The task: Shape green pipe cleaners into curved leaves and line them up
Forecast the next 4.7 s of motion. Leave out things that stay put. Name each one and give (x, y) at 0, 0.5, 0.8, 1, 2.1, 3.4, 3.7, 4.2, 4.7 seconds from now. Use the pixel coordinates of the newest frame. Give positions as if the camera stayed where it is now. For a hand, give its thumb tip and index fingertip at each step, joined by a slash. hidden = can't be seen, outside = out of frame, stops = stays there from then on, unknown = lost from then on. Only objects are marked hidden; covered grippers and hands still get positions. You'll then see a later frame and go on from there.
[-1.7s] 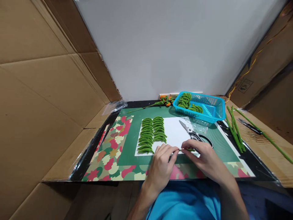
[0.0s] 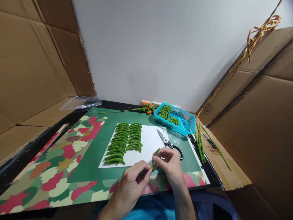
short green pipe cleaner piece: (155, 157) (155, 156) (157, 156) (154, 156) (149, 161) (147, 159) (147, 158) (146, 161) (146, 161)
left hand: (151, 169)/(151, 176) (151, 166)/(150, 171) (152, 166)/(151, 170) (151, 166)/(151, 171) (145, 163)/(143, 170) (145, 159)/(143, 161) (146, 161)/(145, 161) (146, 162)/(144, 164) (146, 162)/(146, 165)
right hand: (150, 159)/(154, 158) (151, 157)/(154, 157) (153, 156)/(155, 157) (152, 157)/(154, 157) (150, 165)/(142, 160) (148, 163)/(143, 163) (147, 162)/(143, 162) (150, 163)/(144, 153) (149, 164)/(142, 161)

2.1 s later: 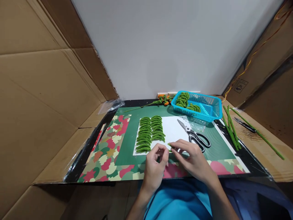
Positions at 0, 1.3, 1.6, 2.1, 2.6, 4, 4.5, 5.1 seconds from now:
left hand: (168, 149)/(168, 155) (167, 145)/(167, 147) (169, 147)/(168, 147) (169, 147)/(168, 150) (169, 148)/(169, 150) (167, 150)/(169, 149) (171, 149)/(171, 148) (168, 145)/(168, 151)
right hand: (173, 151)/(165, 146) (171, 148)/(167, 149) (170, 147)/(167, 148) (173, 149)/(166, 140) (172, 150)/(165, 147) (168, 152)/(165, 154) (170, 147)/(168, 144) (173, 147)/(169, 144)

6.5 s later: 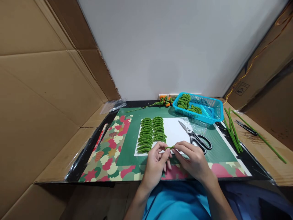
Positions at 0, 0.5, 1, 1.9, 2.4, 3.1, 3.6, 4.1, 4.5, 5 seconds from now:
short green pipe cleaner piece: (170, 147) (169, 148) (168, 148) (168, 150) (172, 154) (179, 166) (169, 159) (173, 157) (177, 163) (173, 158)
left hand: (171, 148)/(168, 150) (171, 147)/(169, 149) (171, 148)/(169, 150) (173, 150)/(171, 153) (176, 153)/(175, 159) (175, 169)/(185, 171) (175, 159)/(175, 164) (176, 156)/(175, 159) (173, 161)/(178, 166) (176, 158)/(174, 164)
right hand: (175, 150)/(171, 150) (174, 150)/(171, 152) (173, 151)/(171, 154) (179, 152)/(173, 153) (183, 159)/(176, 157) (180, 162)/(185, 173) (178, 163)/(174, 167) (180, 161)/(177, 165) (179, 161)/(182, 169) (182, 164)/(177, 163)

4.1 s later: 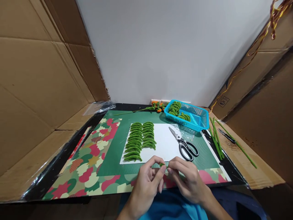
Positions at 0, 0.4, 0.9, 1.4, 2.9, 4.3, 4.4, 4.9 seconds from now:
short green pipe cleaner piece: (163, 166) (167, 173) (163, 167) (171, 178) (169, 162) (169, 160) stops
left hand: (166, 165)/(165, 169) (163, 171)/(168, 176) (166, 167)/(164, 173) (166, 180)/(173, 181) (167, 164)/(167, 168) (166, 162)/(169, 166) (167, 161)/(168, 165) (167, 161)/(166, 169)
right hand: (170, 170)/(167, 175) (169, 170)/(172, 179) (172, 173)/(166, 173) (172, 176)/(172, 185) (174, 165)/(169, 168) (172, 160)/(169, 164) (173, 158)/(170, 161) (170, 158)/(169, 166)

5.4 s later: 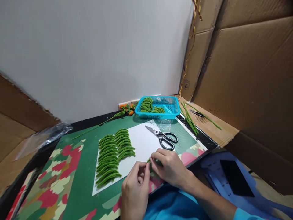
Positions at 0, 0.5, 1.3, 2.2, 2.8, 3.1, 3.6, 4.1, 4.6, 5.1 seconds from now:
short green pipe cleaner piece: (149, 160) (153, 155) hidden (153, 166) stops
long green pipe cleaner: hidden (191, 120) (194, 118) (142, 182) (145, 175) (148, 176) (147, 177) (148, 177) (149, 176) (150, 167)
left hand: (149, 166)/(149, 173) (150, 159)/(152, 159) (152, 165)/(155, 160) (96, 184)/(107, 177) (138, 178)/(145, 196) (147, 177)/(148, 193) (147, 175)/(150, 179) (150, 175)/(154, 188) (143, 170)/(151, 185) (142, 168)/(143, 187)
right hand: (152, 159)/(153, 165) (197, 124)/(196, 125) (200, 125)/(201, 125) (176, 161)/(174, 160) (151, 171)/(148, 173) (152, 172)/(149, 173) (151, 170)/(147, 170) (150, 168)/(148, 169) (153, 158)/(154, 161) (160, 151)/(159, 151)

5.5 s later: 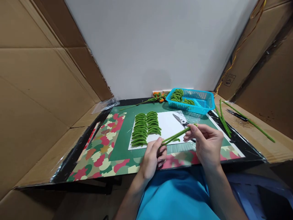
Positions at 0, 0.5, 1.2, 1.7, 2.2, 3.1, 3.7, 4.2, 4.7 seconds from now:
long green pipe cleaner: (174, 137) (176, 137) (177, 135) (178, 134) (183, 136) (182, 137) (183, 135) (175, 135) (167, 136)
left hand: (163, 136)/(161, 150) (164, 136)/(164, 151) (164, 136)/(160, 150) (164, 137)/(163, 149) (172, 144)/(172, 152) (172, 148)/(172, 142) (171, 148)/(171, 142) (162, 137)/(165, 135) (166, 138)/(165, 136)
right hand: (190, 126)/(188, 126) (192, 125)/(191, 125) (194, 124)/(193, 125) (194, 124)/(193, 124) (197, 123)/(196, 123) (197, 122)/(197, 125) (195, 122)/(196, 126) (191, 124)/(190, 126) (184, 129)/(183, 130)

